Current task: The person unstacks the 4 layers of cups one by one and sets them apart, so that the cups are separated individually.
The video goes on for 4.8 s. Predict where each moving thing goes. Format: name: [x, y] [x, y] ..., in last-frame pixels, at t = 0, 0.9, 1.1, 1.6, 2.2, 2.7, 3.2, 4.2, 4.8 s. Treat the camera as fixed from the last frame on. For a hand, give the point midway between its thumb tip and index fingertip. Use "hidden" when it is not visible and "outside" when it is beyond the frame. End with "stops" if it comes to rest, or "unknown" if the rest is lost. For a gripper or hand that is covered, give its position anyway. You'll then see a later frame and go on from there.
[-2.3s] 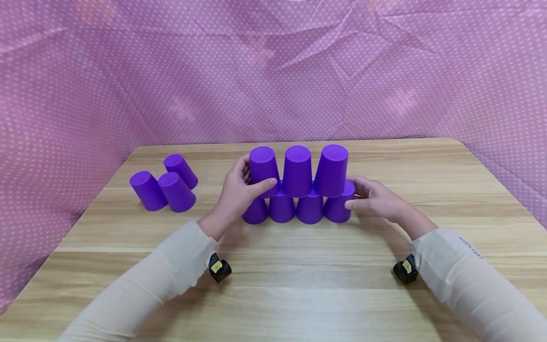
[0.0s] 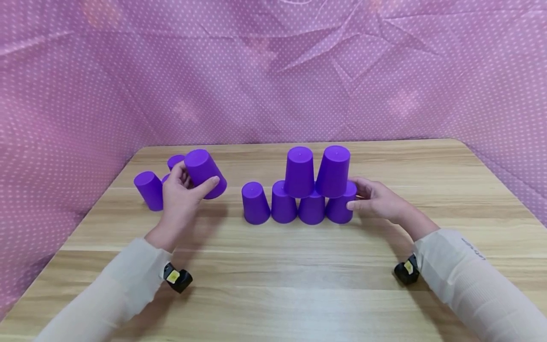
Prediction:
purple plastic cup: [205, 174] [193, 192] [190, 194] stops
purple plastic cup: [150, 191] [150, 191] [143, 188] [136, 187] stops
purple plastic cup: [166, 180] [166, 180] [164, 180] [156, 182] [153, 184] [159, 188] stops
left hand: [204, 170] [189, 187] [188, 188] [181, 189] [180, 191] [179, 187] [176, 171] [231, 153] [261, 155]

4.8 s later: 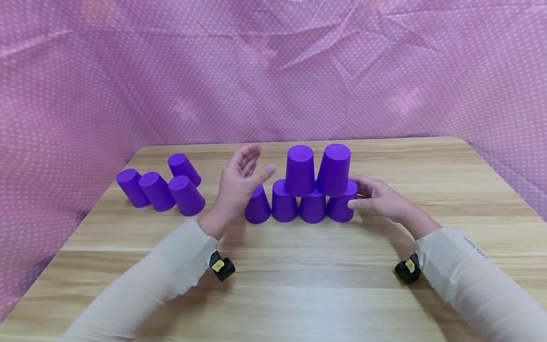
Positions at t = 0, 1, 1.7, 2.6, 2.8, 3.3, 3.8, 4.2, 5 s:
purple plastic cup: [300, 171] [300, 170] [301, 172] [295, 168] [288, 166] [271, 166] [245, 163] [223, 164] [179, 184]
left hand: [262, 155] [293, 163] [296, 167] [291, 164] [284, 162] [265, 162] [240, 161] [218, 161] [177, 183]

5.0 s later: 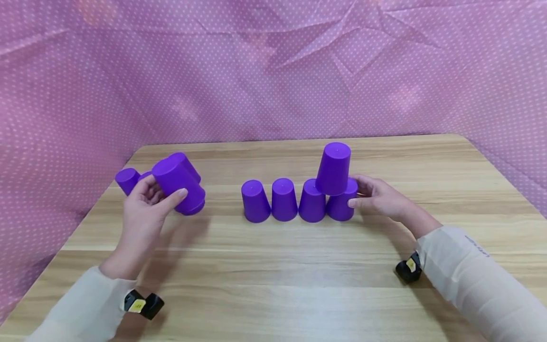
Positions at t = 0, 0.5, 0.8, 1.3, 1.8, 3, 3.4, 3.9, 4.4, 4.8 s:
purple plastic cup: [178, 183] [153, 200] [148, 206] [154, 208] stops
left hand: [175, 182] [152, 198] [147, 203] [149, 203] [151, 204] [152, 205] [144, 197] [148, 185] [180, 180] [205, 180]

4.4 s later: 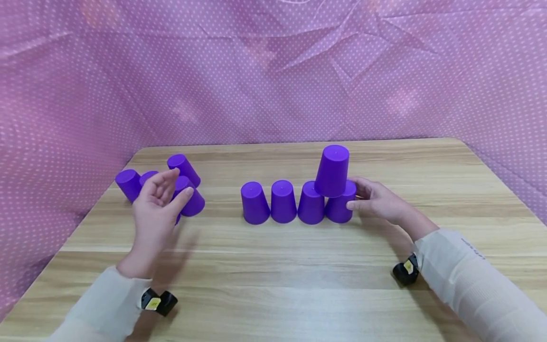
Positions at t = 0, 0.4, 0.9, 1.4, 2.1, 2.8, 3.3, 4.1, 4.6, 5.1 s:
purple plastic cup: [332, 171] [332, 171] [332, 171] [332, 171] [332, 171] [332, 171] [332, 171] [334, 169] [330, 168] [319, 166]
left hand: [180, 181] [206, 182] [235, 186] [269, 186] [299, 183] [313, 174] [321, 166] [332, 166] [328, 165] [318, 164]

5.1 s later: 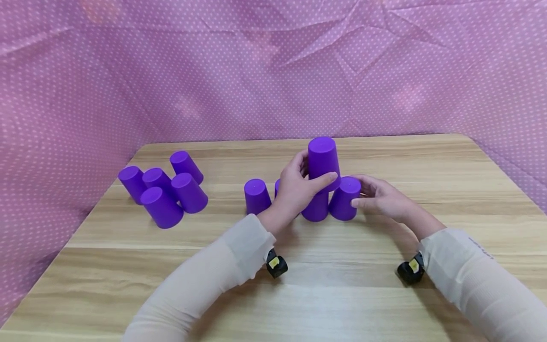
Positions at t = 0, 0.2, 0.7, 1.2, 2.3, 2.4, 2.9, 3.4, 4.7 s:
purple plastic cup: [162, 207] [162, 207] [162, 207] [162, 207] [162, 207] [162, 207] [162, 207] [162, 207] [148, 198]
purple plastic cup: [323, 163] [320, 164] [306, 160] [284, 158] [225, 153] [220, 154] [201, 167] [189, 177] [181, 205]
left hand: [322, 161] [318, 161] [303, 157] [282, 155] [225, 153] [220, 153] [202, 164] [190, 179] [179, 203]

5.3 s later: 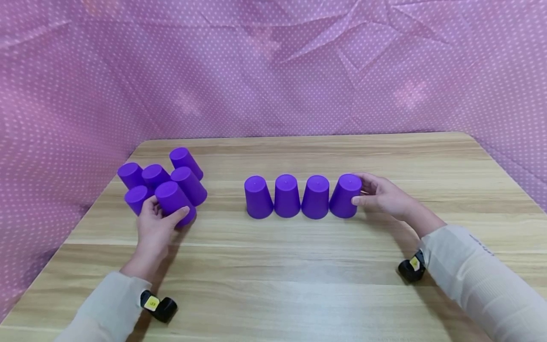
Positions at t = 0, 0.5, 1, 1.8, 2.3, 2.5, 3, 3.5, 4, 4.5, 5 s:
left hand: [172, 200] [167, 202] [166, 203] [162, 177] [192, 171] [206, 170] [236, 171] [249, 175] [255, 177] [255, 183] [255, 187]

